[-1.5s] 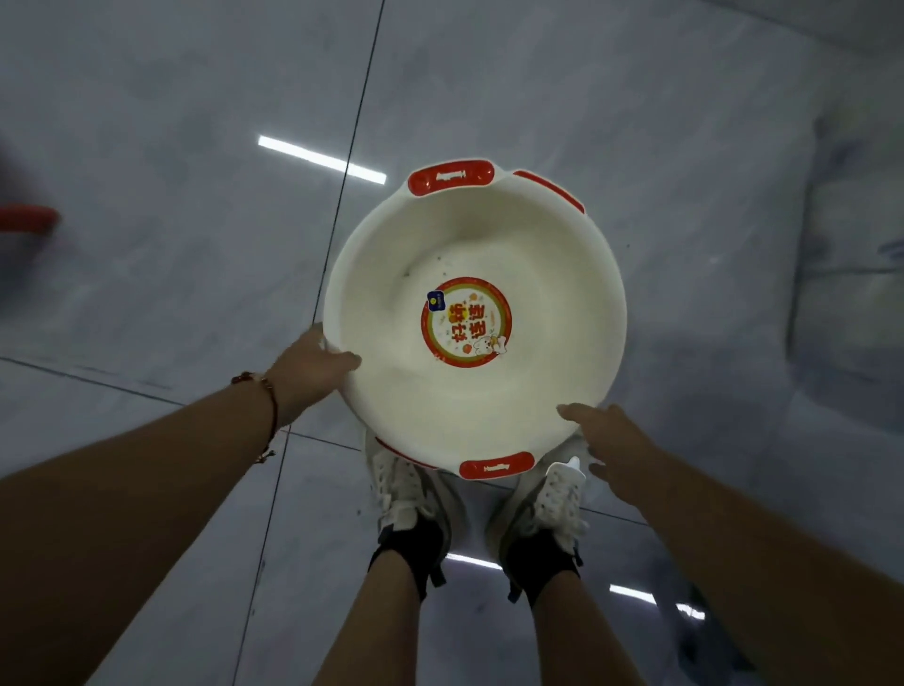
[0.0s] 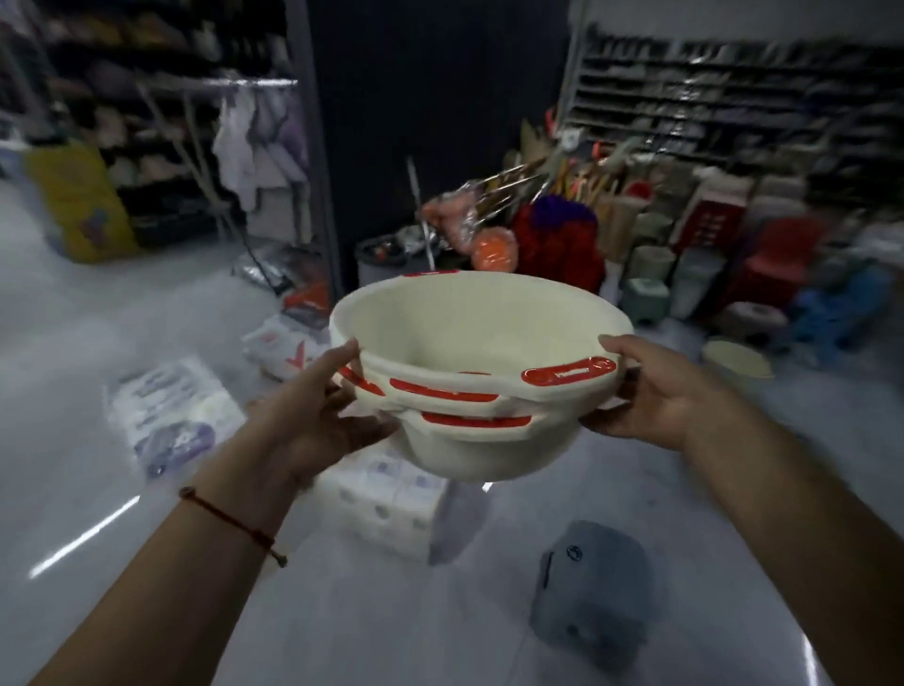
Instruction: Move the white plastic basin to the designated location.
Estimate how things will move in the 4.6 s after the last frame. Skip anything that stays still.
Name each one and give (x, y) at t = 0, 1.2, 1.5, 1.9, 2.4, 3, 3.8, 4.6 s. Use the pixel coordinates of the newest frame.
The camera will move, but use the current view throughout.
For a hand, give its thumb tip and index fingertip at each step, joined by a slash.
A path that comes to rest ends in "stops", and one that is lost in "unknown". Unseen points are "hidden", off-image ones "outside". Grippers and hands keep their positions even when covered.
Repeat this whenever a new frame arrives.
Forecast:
stack of white plastic basins with red handles: (480, 368) outside outside outside outside outside outside outside
left hand: (370, 348)/(379, 370) outside outside outside outside outside outside outside
right hand: (589, 344)/(589, 356) outside outside outside outside outside outside outside

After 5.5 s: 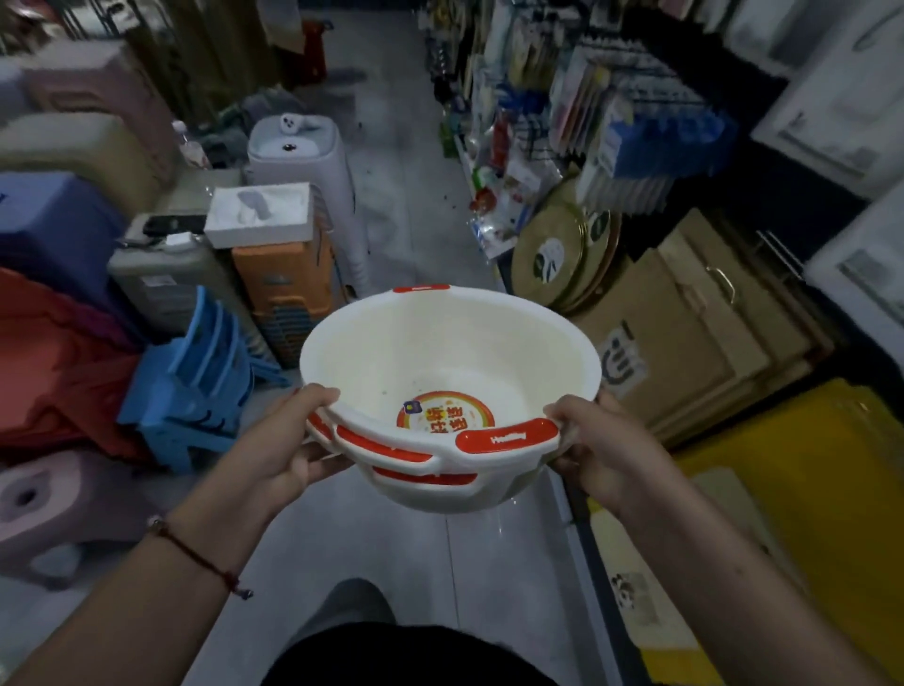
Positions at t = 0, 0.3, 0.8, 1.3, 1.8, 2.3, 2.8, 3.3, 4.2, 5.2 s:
stack of white plastic basins with red handles: (449, 393) (415, 270) (403, 160) (442, 83) (410, 51) (398, 19) outside (323, 6) (282, 106) (294, 135)
left hand: (343, 396)/(336, 391) (343, 278)/(338, 288) (353, 182)/(345, 194) (392, 130)/(387, 145) (368, 92)/(369, 111) (367, 51)/(368, 65) (359, 50)/(360, 60) (311, 64)/(312, 75) (301, 142)/(294, 146) (306, 179)/(297, 186)
right hand: (545, 409)/(559, 377) (490, 289)/(504, 274) (467, 202)/(475, 198) (481, 135)/(483, 139) (448, 87)/(452, 93) (435, 55)/(437, 55) (413, 44)/(413, 45) (354, 47)/(353, 51) (312, 120)/(307, 126) (309, 148)/(302, 145)

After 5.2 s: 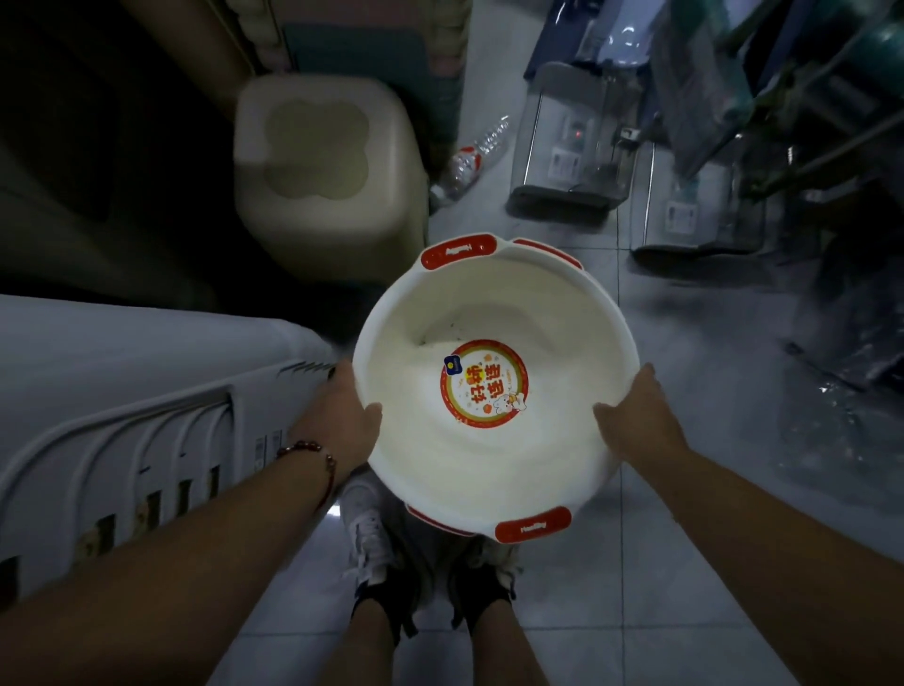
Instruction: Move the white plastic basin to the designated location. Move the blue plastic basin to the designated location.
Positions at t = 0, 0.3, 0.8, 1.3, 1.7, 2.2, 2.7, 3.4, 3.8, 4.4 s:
left hand: (379, 401)/(359, 367) (387, 190)/(335, 85) unknown
right hand: (597, 404)/(636, 368) (554, 140)/(607, 63) unknown

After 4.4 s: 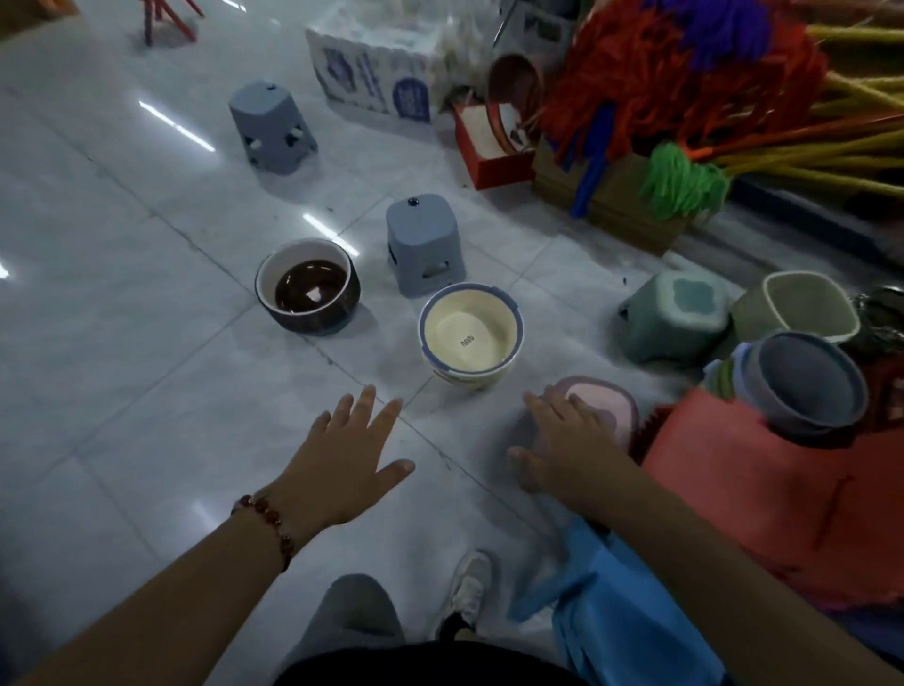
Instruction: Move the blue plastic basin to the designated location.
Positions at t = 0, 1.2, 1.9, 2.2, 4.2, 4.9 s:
stack of cream plastic basins with blue rim: (470, 334) (470, 334) (473, 329) (474, 327) (611, 97) (572, 244)
left hand: (412, 456)/(398, 390) (448, 278)/(446, 266) unknown
right hand: (508, 443)/(526, 387) (509, 293)/(520, 287) unknown

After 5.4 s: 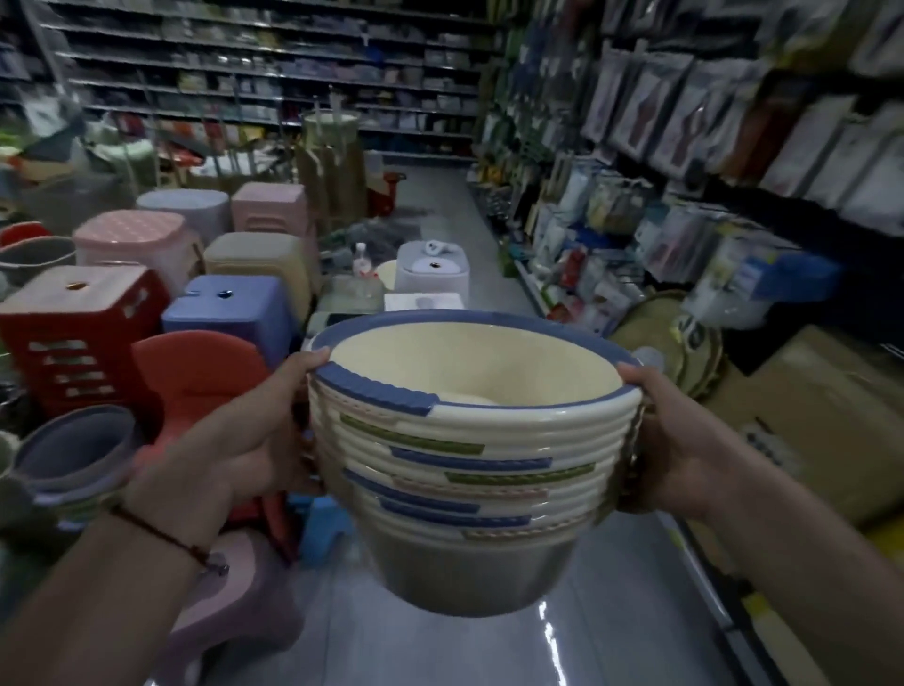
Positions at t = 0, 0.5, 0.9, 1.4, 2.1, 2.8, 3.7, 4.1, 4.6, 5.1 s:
stack of cream plastic basins with blue rim: (473, 453) (582, 433) (548, 371) (559, 349) (615, 291) (561, 248) (536, 203) (505, 195) (467, 184) (430, 195)
left hand: (339, 354)/(361, 413) (498, 334)/(484, 373) (472, 290)/(475, 325) (505, 266)/(505, 297) (563, 238)/(560, 266) (518, 209)/(520, 228) (501, 188)/(509, 196) (474, 178)/(472, 199) (435, 171)/(441, 184) (412, 194)/(418, 209)
right hand: (607, 364)/(571, 417) (734, 356)/(703, 404) (656, 309)/(637, 337) (650, 301)/(636, 334) (674, 250)/(659, 271) (601, 217)/(595, 240) (557, 183)/(554, 198) (521, 175)/(520, 188) (476, 166)/(477, 179) (431, 184)/(433, 196)

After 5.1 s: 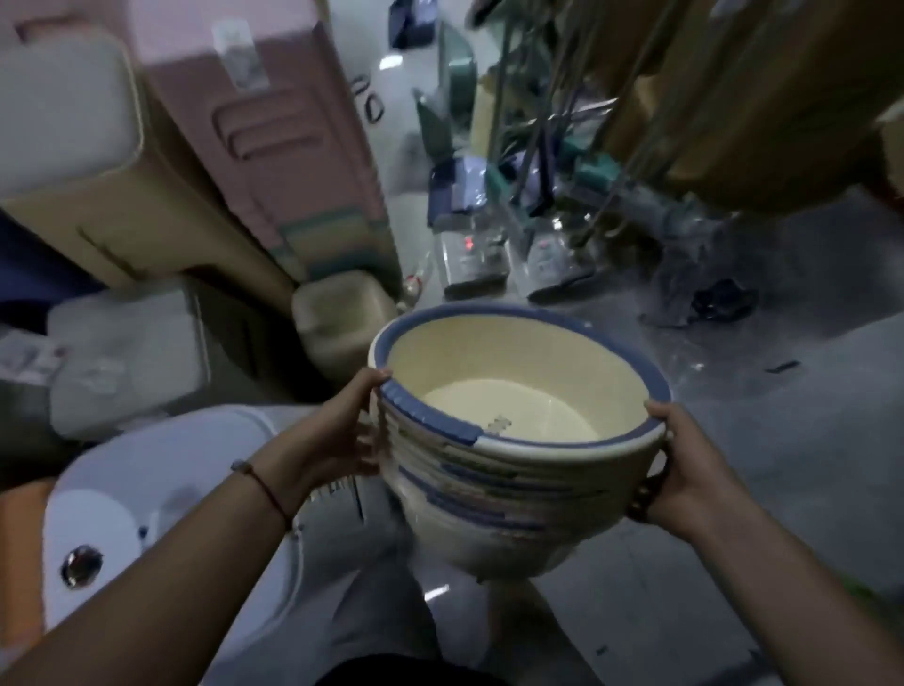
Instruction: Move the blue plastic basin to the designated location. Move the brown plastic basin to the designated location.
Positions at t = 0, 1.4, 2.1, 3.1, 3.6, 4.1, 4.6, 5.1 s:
stack of cream plastic basins with blue rim: (516, 431) (464, 380) (477, 399) hidden hidden hidden hidden hidden
left hand: (398, 369)/(402, 409) (400, 419)/(396, 414) (357, 328)/(321, 273) unknown
right hand: (634, 402)/(621, 420) (531, 405)/(539, 404) (453, 270)/(469, 220) unknown

